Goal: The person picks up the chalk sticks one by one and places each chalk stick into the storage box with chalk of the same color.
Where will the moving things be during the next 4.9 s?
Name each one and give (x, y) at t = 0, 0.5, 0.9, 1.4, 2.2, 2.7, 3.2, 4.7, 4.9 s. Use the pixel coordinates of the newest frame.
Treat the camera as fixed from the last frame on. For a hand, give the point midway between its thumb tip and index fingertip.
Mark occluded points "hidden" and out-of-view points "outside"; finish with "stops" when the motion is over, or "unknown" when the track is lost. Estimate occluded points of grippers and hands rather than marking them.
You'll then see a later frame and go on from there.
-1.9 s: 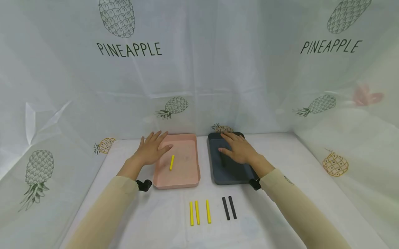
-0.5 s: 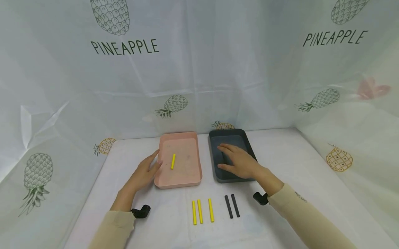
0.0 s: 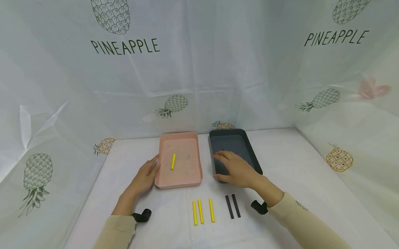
yellow chalk stick: (195, 213) (195, 213) (195, 213) (195, 213) (195, 213) (194, 212) (193, 212) (188, 190) (187, 186)
right hand: (215, 168) (209, 179) (205, 187) (199, 198) (192, 216) (192, 218) (191, 218) (186, 193) (186, 189)

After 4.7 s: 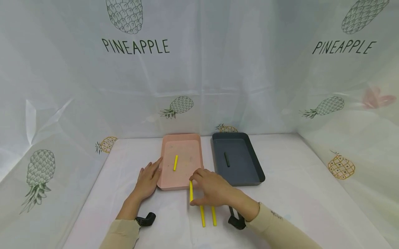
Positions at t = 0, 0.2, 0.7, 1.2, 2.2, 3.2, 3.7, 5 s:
yellow chalk stick: (191, 192) (191, 188) (189, 179) (185, 173) (181, 163) stops
right hand: (190, 195) (190, 191) (188, 182) (184, 176) (180, 166) stops

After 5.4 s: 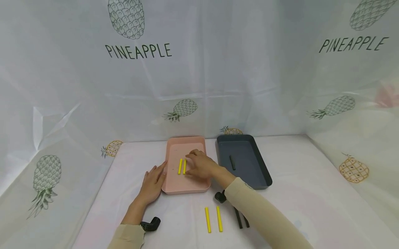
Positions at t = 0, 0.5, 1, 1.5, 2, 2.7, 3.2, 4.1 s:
right hand: (185, 166) (189, 169) (194, 173) (198, 178) (203, 184) (205, 198) (205, 209) (207, 222)

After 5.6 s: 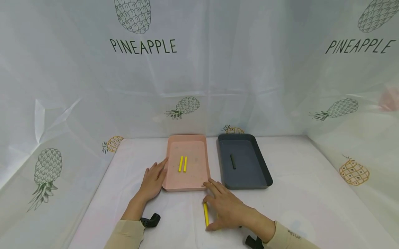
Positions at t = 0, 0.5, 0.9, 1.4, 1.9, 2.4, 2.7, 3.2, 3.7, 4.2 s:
yellow chalk stick: (206, 214) (206, 211) (205, 205) (203, 197) (200, 187) (198, 179) (198, 176) (196, 171) (194, 168) (193, 166)
right hand: (206, 221) (205, 216) (204, 210) (202, 201) (199, 190) (198, 182) (197, 178) (196, 173) (194, 171) (192, 168)

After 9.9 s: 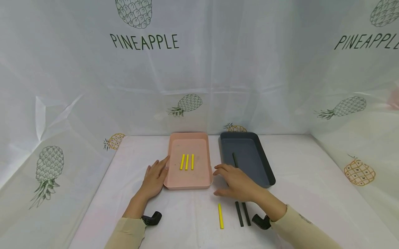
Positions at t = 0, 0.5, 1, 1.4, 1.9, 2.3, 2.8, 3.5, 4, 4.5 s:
yellow chalk stick: (221, 216) (221, 216) (221, 216) (221, 216) (220, 215) (221, 215) (220, 215) (218, 210) (217, 200) (216, 190)
right hand: (215, 187) (218, 196) (220, 206) (220, 214) (220, 219) (221, 220) (220, 221) (219, 214) (218, 204) (216, 194)

